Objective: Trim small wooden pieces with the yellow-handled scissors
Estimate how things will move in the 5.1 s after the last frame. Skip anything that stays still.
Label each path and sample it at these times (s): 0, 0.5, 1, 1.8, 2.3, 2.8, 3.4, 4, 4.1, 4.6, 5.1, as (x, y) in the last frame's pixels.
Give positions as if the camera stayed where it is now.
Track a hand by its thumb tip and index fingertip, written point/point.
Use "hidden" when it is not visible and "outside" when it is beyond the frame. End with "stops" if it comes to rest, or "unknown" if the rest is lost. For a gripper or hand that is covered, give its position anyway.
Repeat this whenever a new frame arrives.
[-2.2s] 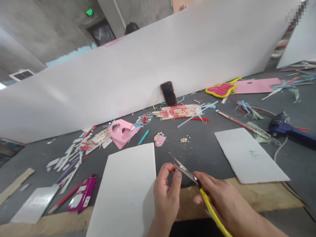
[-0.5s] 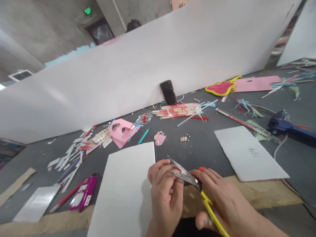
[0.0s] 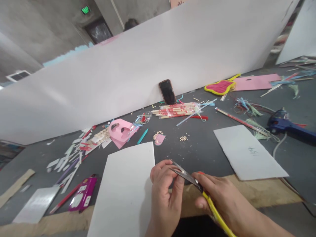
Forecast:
left hand: (179, 176)/(185, 178) (176, 176)/(181, 178) (178, 176)/(183, 180) (177, 177)/(183, 178) (177, 178)/(183, 179) (180, 179)/(184, 185) (175, 178)/(180, 179) (177, 178)/(181, 181) (177, 178)/(181, 178) (177, 177)/(182, 181) (178, 177)/(183, 183)
right hand: (193, 198)/(191, 184) (191, 213)/(190, 177) (193, 200)/(190, 181) (193, 208)/(189, 177) (193, 199)/(190, 178) (194, 211)/(188, 180) (191, 210)/(188, 175) (192, 196)/(188, 183) (192, 196)/(187, 180) (191, 223)/(187, 173) (193, 204)/(187, 176)

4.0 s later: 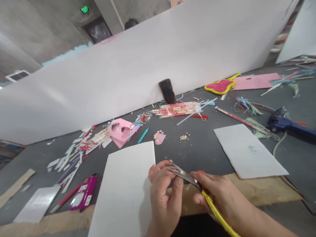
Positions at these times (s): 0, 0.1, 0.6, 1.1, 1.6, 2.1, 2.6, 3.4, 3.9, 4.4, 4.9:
yellow and red handled scissors: (199, 186) (199, 184) (199, 184) (200, 187) (201, 186) (201, 187) (202, 187) (204, 191) (201, 186) (203, 190) (200, 185)
left hand: (178, 177)/(182, 180) (178, 176)/(182, 177) (178, 176)/(182, 179) (179, 175)/(184, 181) (180, 178)/(183, 179) (178, 179)/(185, 181) (180, 179)/(186, 181) (183, 179)/(189, 184) (179, 179)/(185, 181) (182, 178)/(188, 184) (177, 179)/(184, 178)
right hand: (193, 194)/(189, 182) (193, 194)/(188, 179) (192, 221)/(188, 171) (194, 202)/(188, 175) (194, 198)/(190, 176) (193, 208)/(189, 175) (195, 197)/(191, 177) (196, 199)/(193, 186) (193, 223)/(189, 174) (196, 198)/(191, 183) (192, 223)/(189, 172)

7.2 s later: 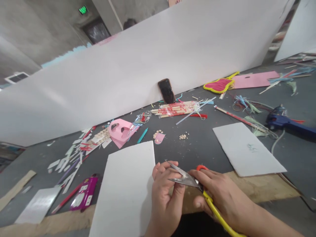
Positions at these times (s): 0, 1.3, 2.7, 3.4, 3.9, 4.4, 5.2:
yellow and red handled scissors: (200, 187) (195, 180) (200, 179) (199, 180) (195, 176) (196, 180) (195, 181)
left hand: (182, 178)/(188, 185) (174, 173)/(181, 177) (176, 179)/(182, 176) (174, 175)/(180, 176) (172, 172)/(178, 175) (175, 174)/(181, 177) (176, 178)/(183, 180)
right hand: (192, 200)/(189, 180) (190, 194)/(181, 166) (196, 183)/(195, 174) (194, 184)/(193, 176) (189, 188)/(191, 175) (191, 186)/(190, 176) (189, 196)/(196, 181)

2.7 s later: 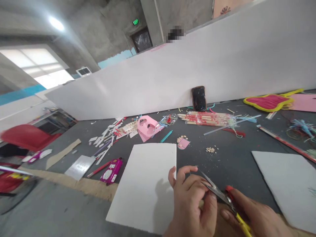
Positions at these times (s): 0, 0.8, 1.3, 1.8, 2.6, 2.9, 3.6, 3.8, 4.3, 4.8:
yellow and red handled scissors: (232, 206) (232, 207) (226, 200) (229, 206) (229, 206) (230, 211) (231, 207) (231, 209) (230, 212) (230, 208)
left hand: (206, 194)/(216, 194) (205, 190)/(213, 194) (205, 186)/(210, 191) (207, 188)/(213, 195) (206, 194)/(214, 199) (211, 194)/(213, 201) stops
right hand: (225, 209)/(225, 198) (225, 209)/(224, 200) (218, 211)/(221, 198) (222, 209)/(220, 198) (221, 220)/(230, 207) (218, 222)/(229, 213) (218, 231)/(229, 203) (217, 226)/(229, 207) (222, 215)/(228, 211) (218, 233)/(230, 205)

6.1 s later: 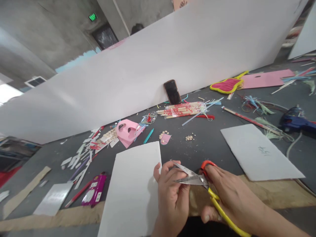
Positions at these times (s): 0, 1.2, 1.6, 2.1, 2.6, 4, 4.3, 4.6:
right hand: (198, 208)/(204, 182) (198, 205)/(205, 181) (202, 193)/(204, 186) (200, 192)/(205, 187) (197, 207)/(205, 183) (201, 191)/(207, 188) (199, 190)/(206, 186) (198, 207)/(204, 183)

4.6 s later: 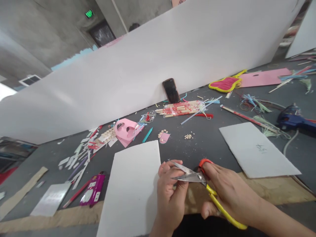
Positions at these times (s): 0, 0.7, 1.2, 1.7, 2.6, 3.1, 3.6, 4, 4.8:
yellow and red handled scissors: (203, 180) (204, 183) (208, 166) (240, 132) (200, 125) (192, 142) (192, 142) (192, 143) (194, 143)
small wooden piece: hidden (187, 182) (167, 163) (172, 154) (175, 131) (176, 134) (175, 135) (174, 136) (178, 138)
left hand: (186, 175)/(192, 181) (186, 173)/(193, 189) (169, 162)/(174, 172) (172, 155)/(171, 156) (175, 132)/(176, 132) (176, 133)/(178, 137) (178, 132)/(180, 138) (177, 134)/(180, 139) (179, 138)/(182, 139)
right hand: (197, 205)/(203, 181) (197, 190)/(204, 185) (210, 172)/(209, 164) (245, 142)/(247, 139) (199, 136)/(203, 130) (194, 149)/(195, 141) (193, 150)/(196, 143) (193, 152)/(196, 147) (194, 146)/(195, 141)

